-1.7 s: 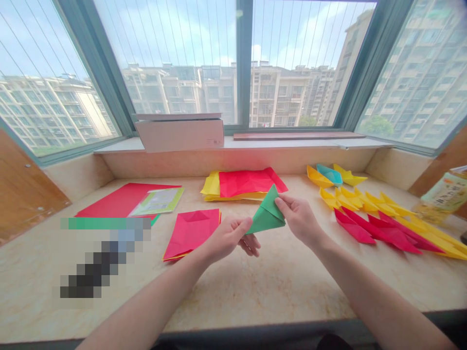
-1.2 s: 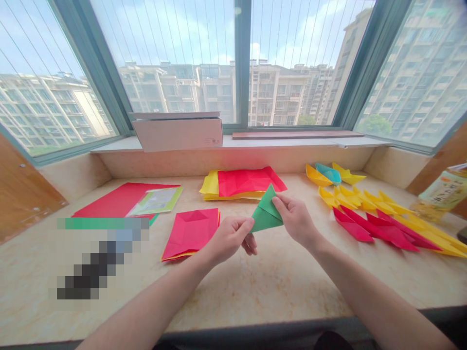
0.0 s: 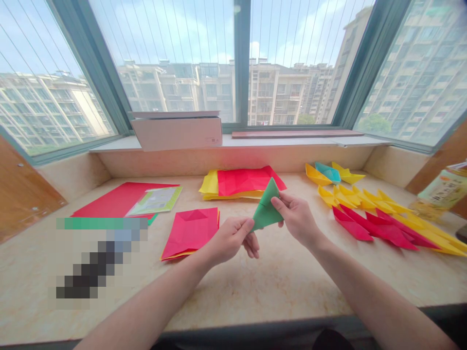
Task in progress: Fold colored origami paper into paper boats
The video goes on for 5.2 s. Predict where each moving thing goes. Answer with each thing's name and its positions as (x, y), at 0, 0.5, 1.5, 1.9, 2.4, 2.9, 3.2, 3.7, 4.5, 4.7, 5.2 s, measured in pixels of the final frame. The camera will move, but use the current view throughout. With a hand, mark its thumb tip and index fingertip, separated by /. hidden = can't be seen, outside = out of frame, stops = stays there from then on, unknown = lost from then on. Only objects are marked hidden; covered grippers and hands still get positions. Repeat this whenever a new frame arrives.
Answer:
green origami paper: (267, 207) (268, 205) (268, 198) (252, 200) (248, 201) (249, 204) (254, 212) (258, 222) (253, 215) (251, 222) (252, 219)
left hand: (257, 221)/(256, 243) (256, 216)/(255, 239) (241, 204)/(246, 217) (236, 201)/(231, 196) (232, 199)/(223, 189) (241, 206)/(247, 200) (245, 213)/(249, 204) (254, 228)/(259, 219) (248, 220)/(254, 207) (251, 227)/(258, 212) (248, 220)/(255, 211)
right hand: (271, 199)/(265, 200) (272, 196)/(267, 200) (274, 201)/(271, 196) (274, 214)/(257, 199) (268, 215)/(255, 196) (266, 222)/(247, 217) (269, 223)/(256, 221) (263, 228)/(271, 206) (272, 205)/(257, 201) (258, 228)/(242, 206) (253, 235)/(248, 206)

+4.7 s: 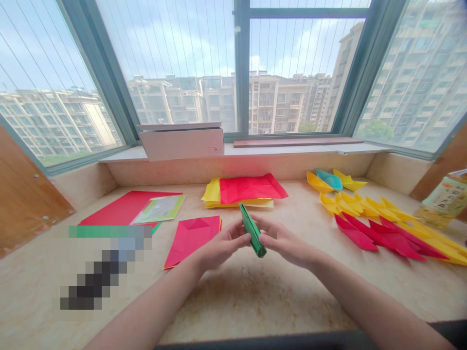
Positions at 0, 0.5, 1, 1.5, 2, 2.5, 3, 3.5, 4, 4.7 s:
green origami paper: (252, 230) (254, 228) (252, 225) (256, 227) (255, 234) (259, 227) (259, 238) (262, 248) (262, 250) (255, 222)
left hand: (253, 235)/(260, 221) (250, 229)/(257, 219) (254, 230)/(245, 230) (256, 230)/(253, 214) (254, 223)/(249, 229) (261, 230)/(260, 224) (261, 233)/(264, 237) (267, 241)/(265, 249) (266, 242)/(266, 252) (263, 244)/(251, 207)
right hand: (259, 236)/(245, 214) (255, 243)/(250, 214) (255, 234)/(252, 226) (255, 236)/(255, 223) (253, 231)/(251, 226) (258, 222)/(255, 218) (259, 222)/(256, 227) (258, 224)/(261, 235) (258, 223)/(262, 238) (265, 214)/(261, 208)

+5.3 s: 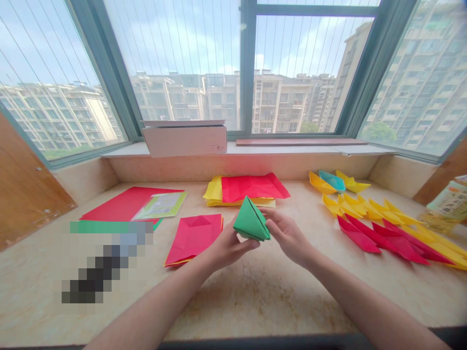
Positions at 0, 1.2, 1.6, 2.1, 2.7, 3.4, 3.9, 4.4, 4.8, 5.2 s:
green origami paper: (251, 221) (257, 215) (258, 216) (257, 232) (255, 233) (260, 234) (257, 229) (255, 223) (255, 215) (260, 211)
left hand: (262, 241)/(261, 229) (260, 240)/(246, 200) (259, 234)/(260, 210) (263, 239)/(259, 217) (259, 235)/(253, 216) (257, 237)/(253, 216) (245, 222)/(247, 208) (240, 224)/(243, 201) (241, 220)/(240, 196) (247, 215)/(245, 203)
right hand: (265, 221)/(255, 211) (265, 225)/(266, 201) (264, 237)/(259, 207) (263, 239)/(255, 221) (263, 242)/(263, 227) (267, 253)/(272, 246) (269, 244)/(268, 231) (271, 229)/(272, 227) (273, 216)/(269, 212) (278, 212)/(279, 196)

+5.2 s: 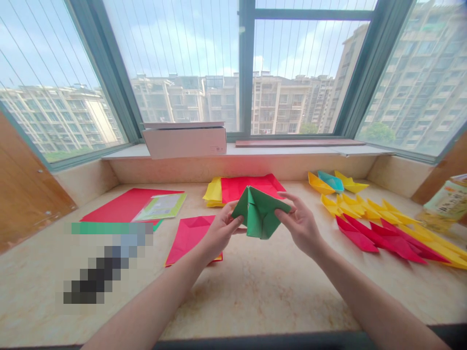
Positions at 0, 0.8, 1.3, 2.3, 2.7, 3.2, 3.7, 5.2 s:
green origami paper: (259, 212) (265, 218) (258, 219) (256, 218) (255, 224) (254, 227) (255, 232) (258, 245)
left hand: (246, 216)/(245, 204) (251, 226)/(259, 211) (253, 226)/(253, 204) (257, 229)/(249, 220) (260, 228)/(260, 216) (261, 230)/(259, 221) (261, 231)/(264, 222) (259, 235)/(256, 225)
right hand: (277, 212)/(277, 197) (271, 215)/(268, 197) (272, 219)/(258, 201) (259, 228)/(262, 220) (257, 229)/(259, 206) (254, 232)/(252, 220) (254, 235)/(251, 220) (257, 228)/(256, 231)

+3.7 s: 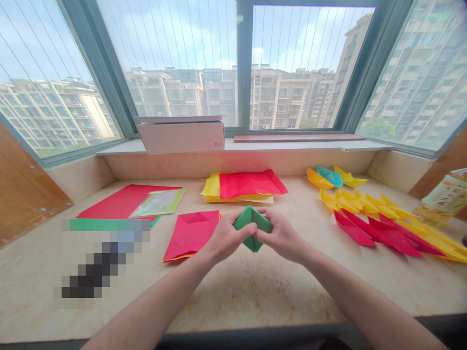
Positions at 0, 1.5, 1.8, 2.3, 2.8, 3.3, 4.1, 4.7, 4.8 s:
green origami paper: (252, 227) (256, 240) (258, 237) (257, 221) (262, 219) (260, 217) (260, 212) (253, 208) (254, 211)
left hand: (258, 226)/(261, 217) (256, 230)/(254, 220) (253, 223)/(250, 218) (243, 211)/(234, 209) (265, 238)/(246, 207) (264, 237)/(245, 210) (254, 228)/(241, 205) (255, 230)/(245, 193) (252, 225)/(246, 195)
right hand: (252, 230)/(248, 215) (255, 223)/(254, 227) (262, 214)/(259, 219) (281, 203)/(275, 205) (293, 203)/(286, 204) (299, 202)/(291, 203) (270, 223)/(279, 200) (263, 219)/(262, 193) (262, 216)/(263, 193)

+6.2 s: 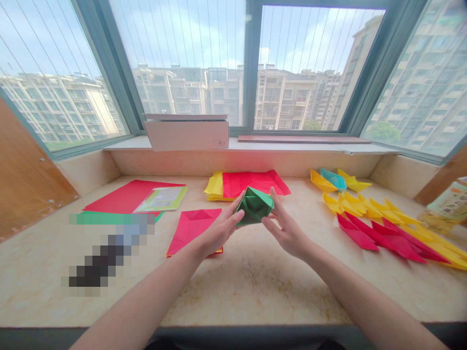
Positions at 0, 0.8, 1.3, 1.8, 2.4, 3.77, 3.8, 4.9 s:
green origami paper: (254, 205) (259, 216) (261, 221) (265, 230) (265, 228) (271, 229) (273, 230) (270, 210)
left hand: (244, 211)/(250, 194) (243, 213)/(252, 198) (255, 220)/(257, 204) (261, 235)/(265, 213) (252, 235)/(262, 215) (249, 221)/(262, 208) (252, 225)/(264, 209) (263, 237)/(256, 201)
right hand: (264, 219)/(272, 190) (265, 216)/(265, 199) (279, 206)/(277, 225) (280, 202)/(271, 223) (277, 203)/(260, 216) (263, 220)/(256, 219) (264, 219)/(257, 218) (273, 210)/(272, 223)

